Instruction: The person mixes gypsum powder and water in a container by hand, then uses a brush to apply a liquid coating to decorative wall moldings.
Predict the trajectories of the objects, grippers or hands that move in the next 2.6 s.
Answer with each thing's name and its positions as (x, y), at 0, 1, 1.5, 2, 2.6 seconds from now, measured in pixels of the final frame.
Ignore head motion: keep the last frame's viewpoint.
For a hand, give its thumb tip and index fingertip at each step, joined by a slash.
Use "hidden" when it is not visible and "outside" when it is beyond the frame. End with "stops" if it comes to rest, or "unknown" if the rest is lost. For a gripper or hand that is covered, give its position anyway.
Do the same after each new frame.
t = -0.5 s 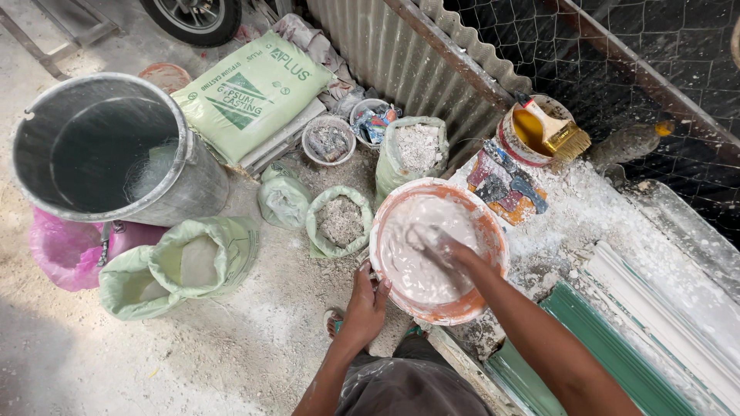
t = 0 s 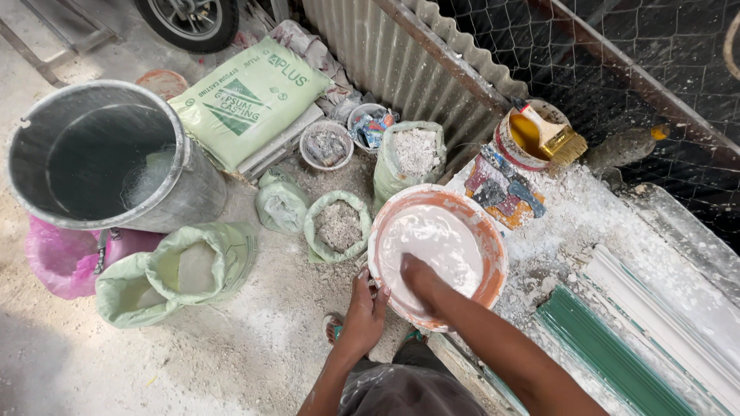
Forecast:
right hand: (408, 268)/(409, 265) (415, 288)/(419, 282) (427, 271)/(434, 276) (418, 268)/(422, 274) (427, 287)/(423, 292)

